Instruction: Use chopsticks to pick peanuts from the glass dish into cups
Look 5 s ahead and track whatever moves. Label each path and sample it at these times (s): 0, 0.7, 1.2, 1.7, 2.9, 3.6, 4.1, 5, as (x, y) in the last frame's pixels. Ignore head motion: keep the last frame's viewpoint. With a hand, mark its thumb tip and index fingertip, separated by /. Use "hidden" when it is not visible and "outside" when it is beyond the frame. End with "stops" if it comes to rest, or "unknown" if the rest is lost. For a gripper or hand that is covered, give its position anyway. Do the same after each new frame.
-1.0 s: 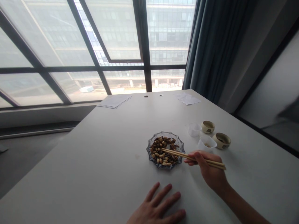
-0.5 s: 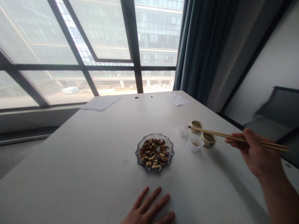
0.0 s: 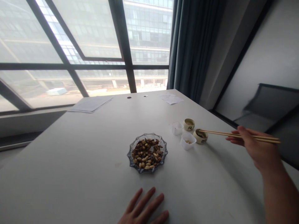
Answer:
pair of wooden chopsticks: (239, 136) (174, 159) (172, 158) (173, 156) (226, 135) (169, 160) (174, 154) (172, 156)
right hand: (234, 126)/(234, 131) (173, 152)/(170, 159) (171, 151)/(169, 157) (176, 147)/(172, 153) (226, 127)/(219, 132) (168, 154)/(165, 160) (177, 147)/(174, 152) (172, 151)/(169, 156)

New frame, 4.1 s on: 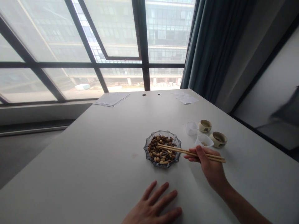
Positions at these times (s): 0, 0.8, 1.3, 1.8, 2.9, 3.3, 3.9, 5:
pair of wooden chopsticks: (191, 153) (188, 155) (198, 149) (271, 143) (186, 160) (211, 153) (250, 142) (263, 144)
small dark nut: hidden hidden (163, 142) (218, 130) hidden hidden hidden hidden
right hand: (195, 146)/(190, 150) (189, 149)/(184, 154) (204, 142)/(198, 146) (278, 131)/(271, 138) (189, 151)/(183, 159) unknown

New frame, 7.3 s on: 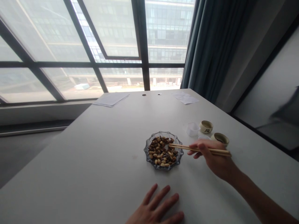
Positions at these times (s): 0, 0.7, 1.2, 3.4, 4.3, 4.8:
pair of wooden chopsticks: (199, 149) (181, 134) (184, 140) (252, 154) (187, 144) (189, 143)
left hand: (168, 221)/(182, 215) outside/(177, 207) (168, 220)/(179, 211) (167, 223)/(182, 215) (169, 220)/(184, 215) (170, 220)/(185, 215)
right hand: (196, 142)/(189, 151) (169, 129)/(175, 141) (171, 136)/(177, 149) (246, 145)/(234, 149) (182, 135)/(181, 144) (186, 131)/(185, 142)

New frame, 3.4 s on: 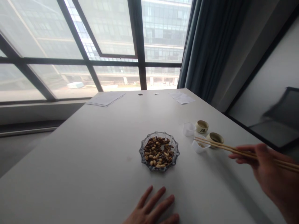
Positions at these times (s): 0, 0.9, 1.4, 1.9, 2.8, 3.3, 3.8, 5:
pair of wooden chopsticks: (246, 154) (183, 145) (185, 144) (185, 144) (226, 140) (269, 156) (249, 154) (181, 145)
small dark nut: hidden hidden hidden hidden (177, 139) (216, 138) hidden hidden
left hand: outside/(177, 217) (165, 223)/(180, 217) (165, 222)/(180, 216) (165, 221)/(177, 214) (166, 221)/(178, 215) (166, 223)/(178, 216) outside/(177, 216) (168, 223)/(177, 212)
right hand: (241, 145)/(229, 149) (177, 136)/(177, 145) (182, 131)/(181, 142) (178, 136)/(179, 144) (215, 130)/(212, 136) (262, 143)/(258, 149) (246, 145)/(239, 146) (168, 145)/(173, 152)

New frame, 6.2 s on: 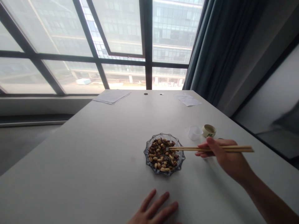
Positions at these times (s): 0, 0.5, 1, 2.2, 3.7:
pair of wooden chopsticks: (212, 149) (287, 163) (292, 168) hidden (283, 170)
right hand: (203, 138)/(198, 146) (291, 150)/(280, 159) (298, 157)/(283, 162) unknown

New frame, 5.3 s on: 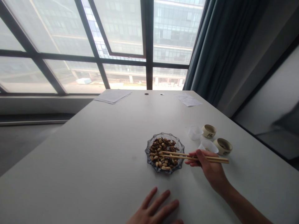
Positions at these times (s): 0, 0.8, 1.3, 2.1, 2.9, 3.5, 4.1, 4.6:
pair of wooden chopsticks: hidden (254, 141) (200, 160) (203, 158) (201, 161) (209, 169) (207, 181) (270, 154)

